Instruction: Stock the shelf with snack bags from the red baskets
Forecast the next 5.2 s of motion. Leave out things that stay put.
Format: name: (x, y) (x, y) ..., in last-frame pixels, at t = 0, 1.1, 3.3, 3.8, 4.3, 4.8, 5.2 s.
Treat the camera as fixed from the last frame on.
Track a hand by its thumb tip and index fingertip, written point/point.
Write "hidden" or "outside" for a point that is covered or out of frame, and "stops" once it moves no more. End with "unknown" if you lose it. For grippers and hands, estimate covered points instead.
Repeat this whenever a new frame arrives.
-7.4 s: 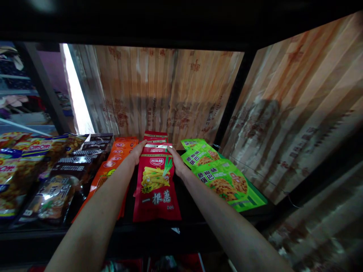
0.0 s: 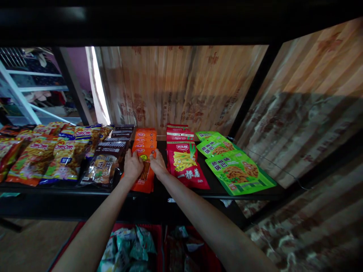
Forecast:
left hand: (139, 158)/(135, 153) (139, 150)/(137, 150) unknown
right hand: (151, 155)/(154, 149) (150, 154)/(152, 147) (154, 153)/(154, 144) (155, 153)/(155, 144) (154, 153)/(155, 144) (152, 152)/(153, 142) (150, 168)/(154, 157)

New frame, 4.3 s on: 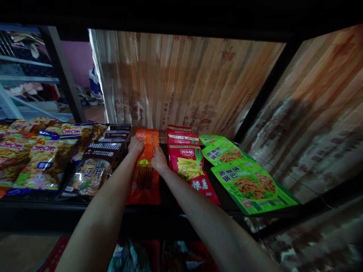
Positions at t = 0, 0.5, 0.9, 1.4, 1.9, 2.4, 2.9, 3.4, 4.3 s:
right hand: (154, 158)/(155, 147) (152, 157)/(153, 145) (150, 177)/(154, 163) (153, 191)/(154, 171) (232, 206)/(223, 186) (206, 175)/(206, 164) (200, 160)/(198, 154) (201, 148)/(197, 146) (204, 174)/(208, 160)

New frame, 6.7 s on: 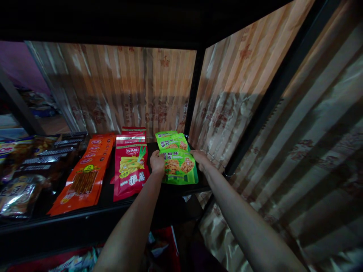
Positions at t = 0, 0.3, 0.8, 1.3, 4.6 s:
right hand: (189, 152)/(186, 153) (190, 146)/(189, 147) (187, 166)/(190, 165) (187, 159)/(188, 163) (186, 147)/(184, 149)

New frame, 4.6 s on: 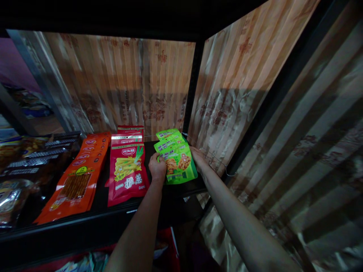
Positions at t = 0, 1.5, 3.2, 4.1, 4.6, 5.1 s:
left hand: (160, 158)/(160, 153) (164, 159)/(167, 159) (184, 176)/(182, 161) (181, 176)/(179, 161) (190, 176)/(179, 160) (195, 177)/(184, 162)
right hand: (186, 146)/(183, 147) (189, 151)/(186, 149) (181, 139)/(181, 141) (183, 142)/(182, 145) (186, 146)/(186, 149) unknown

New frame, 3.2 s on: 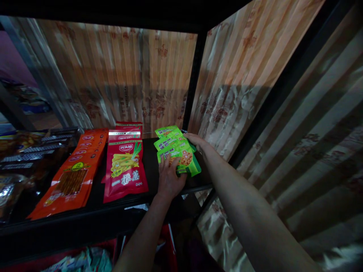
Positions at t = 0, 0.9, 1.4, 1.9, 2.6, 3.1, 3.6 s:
left hand: (183, 173)/(180, 158) (179, 173)/(177, 158) (188, 174)/(178, 157) (193, 174)/(183, 159) (182, 169)/(180, 161) (183, 167)/(177, 159) (179, 170)/(174, 162)
right hand: (180, 136)/(181, 138) (182, 139)/(181, 142) (185, 143)/(185, 146) unknown

